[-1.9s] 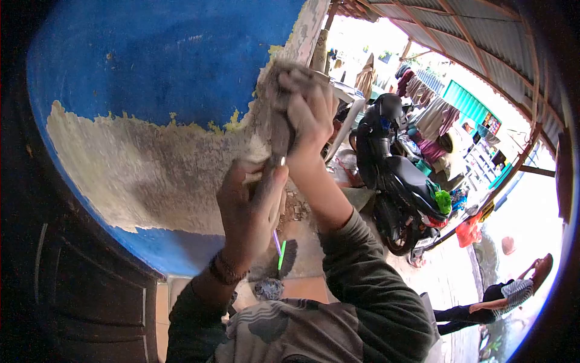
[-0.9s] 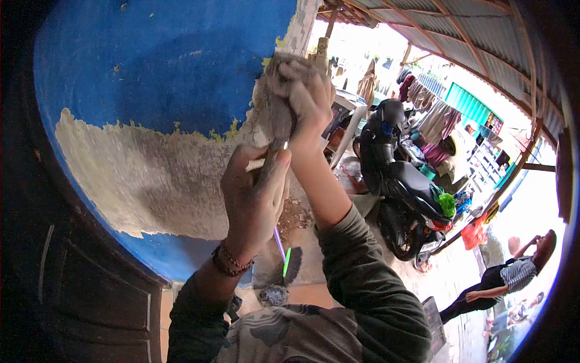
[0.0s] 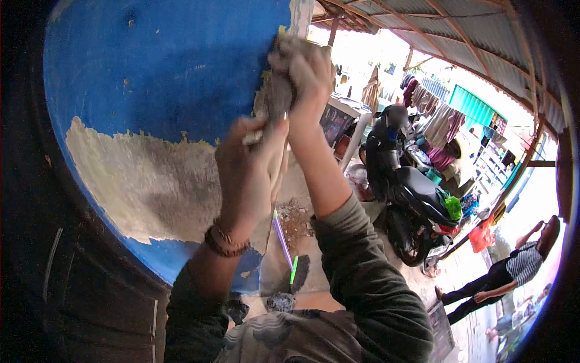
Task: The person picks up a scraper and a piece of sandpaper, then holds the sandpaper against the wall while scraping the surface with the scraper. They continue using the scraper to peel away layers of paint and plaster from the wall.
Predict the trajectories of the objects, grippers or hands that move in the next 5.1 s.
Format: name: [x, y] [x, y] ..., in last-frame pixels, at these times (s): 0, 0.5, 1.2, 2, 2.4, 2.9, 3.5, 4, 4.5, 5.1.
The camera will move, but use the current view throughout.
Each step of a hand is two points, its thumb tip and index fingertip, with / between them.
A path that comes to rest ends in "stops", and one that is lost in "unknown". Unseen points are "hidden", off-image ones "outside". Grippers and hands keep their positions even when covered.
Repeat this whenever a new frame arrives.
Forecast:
metal paint scraper with wooden handle: [280, 107] [281, 124] [282, 127] [282, 200] [257, 239] [281, 196] [303, 107] [301, 98] [299, 111] [300, 98]
left hand: [280, 126]/[278, 137] [277, 140]/[277, 149] [284, 141]/[280, 148] [265, 211]/[266, 214] [248, 262]/[251, 265] [291, 217]/[295, 193] [334, 93]/[324, 88] [332, 85]/[322, 87] [327, 98]/[319, 95] [325, 88]/[321, 84]
right hand: [271, 72]/[280, 66] [272, 87]/[279, 83] [273, 85]/[280, 82] [293, 178]/[299, 162] [256, 254]/[256, 250] [288, 222]/[275, 207] [312, 116]/[306, 92] [317, 105]/[304, 93] [315, 117]/[301, 115] [314, 103]/[298, 108]

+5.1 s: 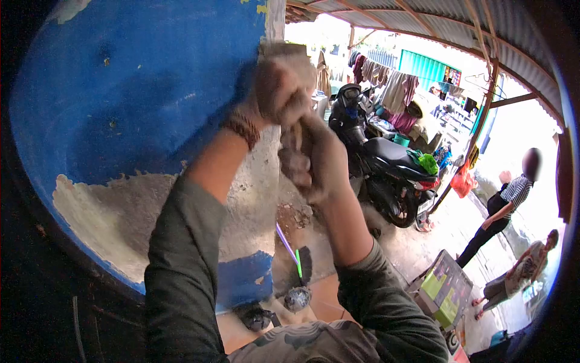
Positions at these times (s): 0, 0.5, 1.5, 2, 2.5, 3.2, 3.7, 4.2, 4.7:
metal paint scraper with wooden handle: [292, 107] [292, 116] [295, 109] [301, 108] [299, 103] [297, 90] [297, 105] [297, 83] [297, 94]
left hand: [313, 96]/[302, 91] [315, 103]/[302, 100] [319, 96]/[303, 92] [322, 92]/[310, 91] [318, 88]/[312, 87] [318, 68]/[305, 72] [313, 86]/[303, 84] [315, 60]/[303, 65] [316, 66]/[303, 69]
right hand: [306, 110]/[294, 117] [306, 117]/[293, 119] [307, 113]/[292, 109] [314, 112]/[299, 106] [307, 110]/[293, 95] [308, 91]/[289, 88] [304, 109]/[291, 93] [306, 83]/[296, 94] [307, 87]/[296, 99]

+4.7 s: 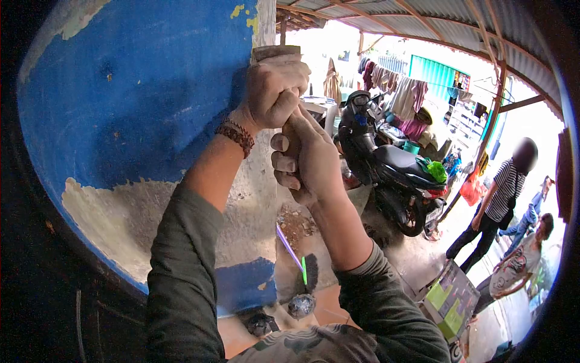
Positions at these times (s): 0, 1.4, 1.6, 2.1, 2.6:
metal paint scraper with wooden handle: [285, 107] [290, 69] [293, 94] [290, 52] [292, 69]
left hand: [303, 78]/[293, 81] [311, 47]/[298, 52] [312, 64]/[302, 66] [307, 34]/[298, 39] [306, 42]/[300, 46]
right hand: [294, 100]/[283, 112] [302, 74]/[291, 82] [304, 86]/[294, 95] [303, 51]/[292, 64] [301, 60]/[291, 73]

